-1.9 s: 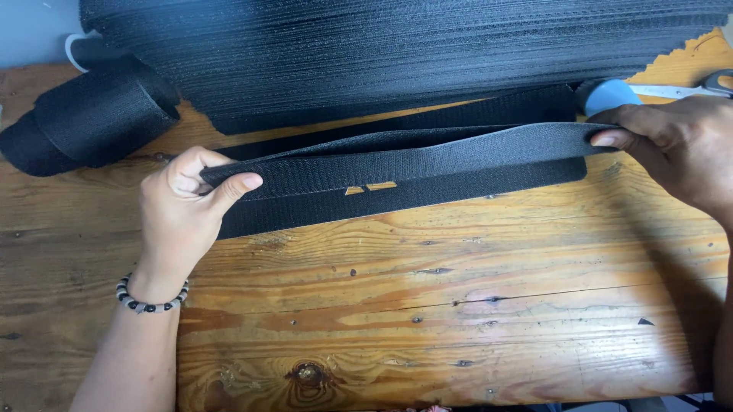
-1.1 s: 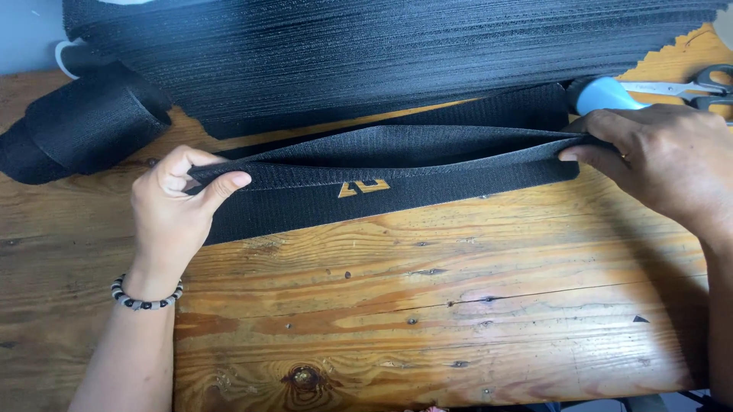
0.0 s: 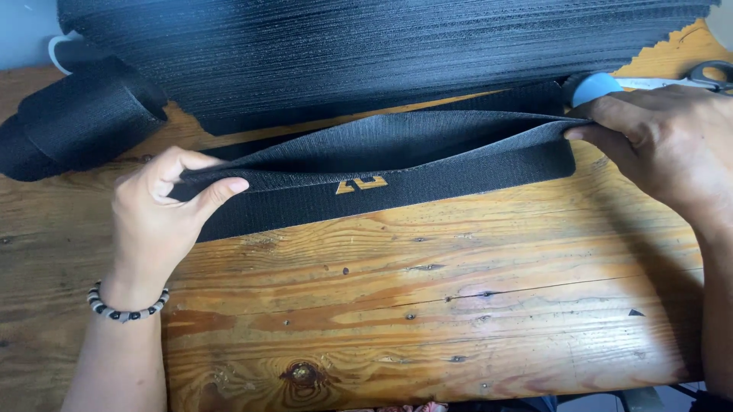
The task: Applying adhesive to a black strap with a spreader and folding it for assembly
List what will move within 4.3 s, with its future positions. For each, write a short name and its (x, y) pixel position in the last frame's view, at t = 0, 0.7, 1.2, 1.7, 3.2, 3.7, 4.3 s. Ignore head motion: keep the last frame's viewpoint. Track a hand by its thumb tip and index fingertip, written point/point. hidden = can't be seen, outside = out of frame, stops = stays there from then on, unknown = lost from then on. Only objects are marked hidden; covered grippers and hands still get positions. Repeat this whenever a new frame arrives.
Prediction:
left hand: (240, 180)/(219, 166) (242, 215)/(234, 137) (297, 217)/(262, 195) (310, 217)/(296, 197) (309, 206)/(304, 201) stops
right hand: (570, 127)/(587, 120) (542, 142)/(542, 137) (517, 164)/(511, 148) (485, 214)/(485, 149) (482, 197)/(490, 183) (484, 196)/(497, 187) (485, 196)/(498, 187)

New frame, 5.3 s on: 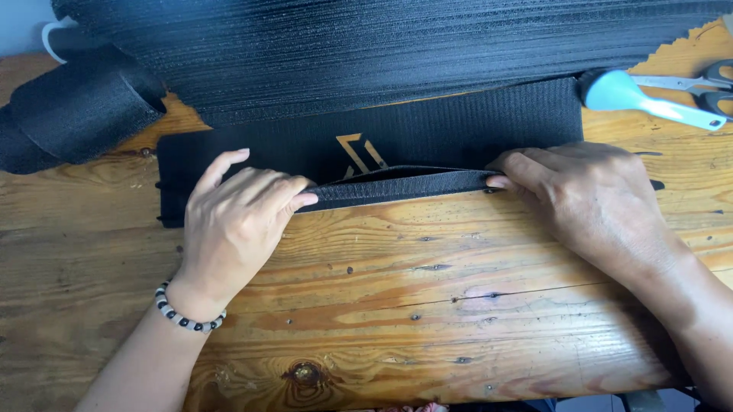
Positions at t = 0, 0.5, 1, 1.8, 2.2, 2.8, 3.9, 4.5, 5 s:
left hand: (316, 194)/(304, 187) (370, 216)/(343, 163) (369, 200)/(350, 188) (368, 198)/(346, 196) (369, 199)/(348, 194) (368, 200)/(348, 197) (363, 206)/(349, 193) (365, 201)/(351, 187) (366, 201)/(349, 187)

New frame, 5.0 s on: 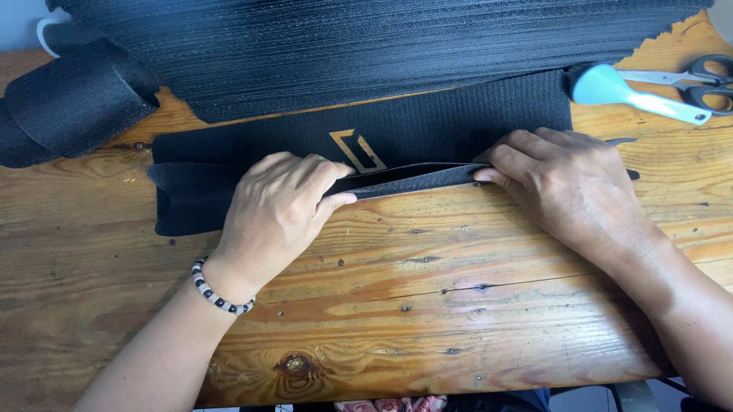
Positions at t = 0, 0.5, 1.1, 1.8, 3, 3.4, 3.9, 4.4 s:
left hand: (356, 193)/(339, 179) (355, 195)/(340, 179) (350, 183)/(342, 181) (328, 179)/(319, 162) (317, 161)/(297, 150) (315, 160)/(296, 149) (319, 164)/(300, 150) (320, 167)/(300, 163)
right hand: (480, 174)/(499, 167) (478, 177)/(497, 165) (490, 176)/(510, 171) (513, 179)/(527, 138) (567, 139)/(592, 98) (579, 126)/(600, 91) (600, 101)/(626, 84) (609, 99)/(634, 84)

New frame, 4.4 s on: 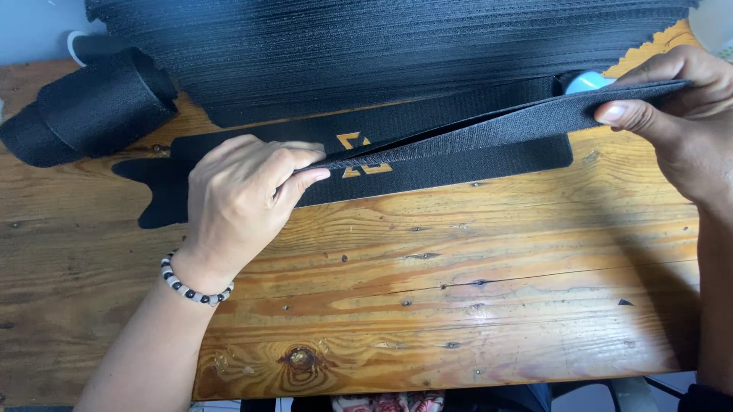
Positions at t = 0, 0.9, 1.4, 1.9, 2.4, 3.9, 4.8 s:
left hand: (329, 166)/(311, 163) (327, 169)/(311, 170) (330, 169)/(312, 169) (331, 168)/(318, 170) (348, 184)/(337, 183) (290, 189)/(279, 167) (279, 192)/(270, 186)
right hand: (599, 107)/(623, 93) (582, 128)/(600, 95) (578, 130)/(592, 109) (570, 128)/(585, 96) (539, 149)/(559, 136) (552, 160)/(508, 146) (528, 162)/(504, 150)

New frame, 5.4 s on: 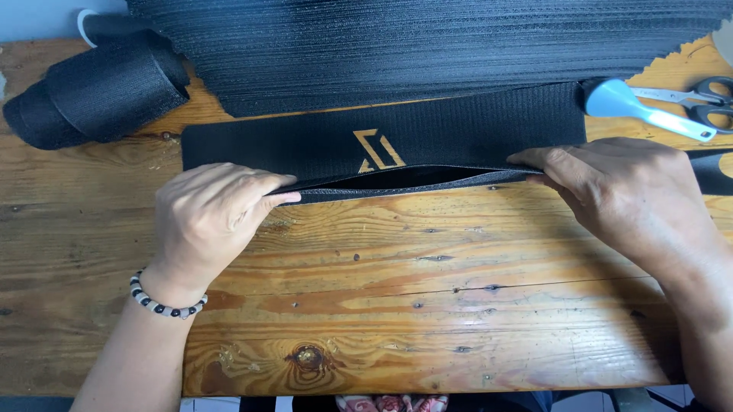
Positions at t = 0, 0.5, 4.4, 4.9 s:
left hand: (297, 191)/(288, 182) (297, 190)/(287, 184) (194, 137)/(195, 97) (180, 135)/(187, 129)

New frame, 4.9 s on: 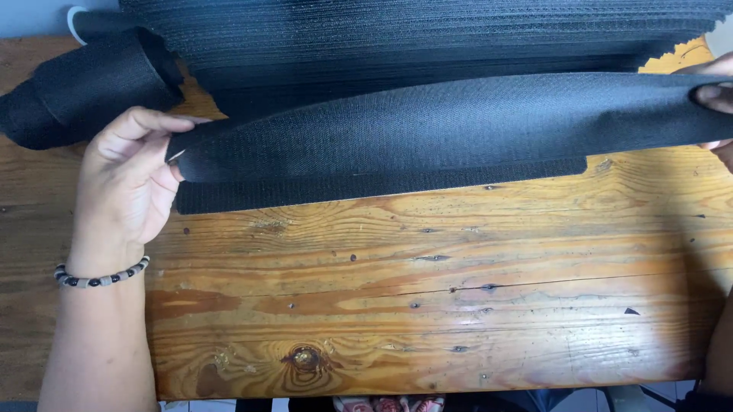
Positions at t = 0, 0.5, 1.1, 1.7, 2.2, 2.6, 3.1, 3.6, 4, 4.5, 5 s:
left hand: (174, 134)/(181, 128) (184, 132)/(170, 103) (159, 132)/(178, 107) (193, 127)/(180, 122) (198, 132)/(181, 137) (201, 132)/(190, 106) (228, 175)/(219, 109) (274, 188)/(249, 113) (323, 169)/(301, 128) (337, 150)/(328, 123) (364, 161)/(353, 144)

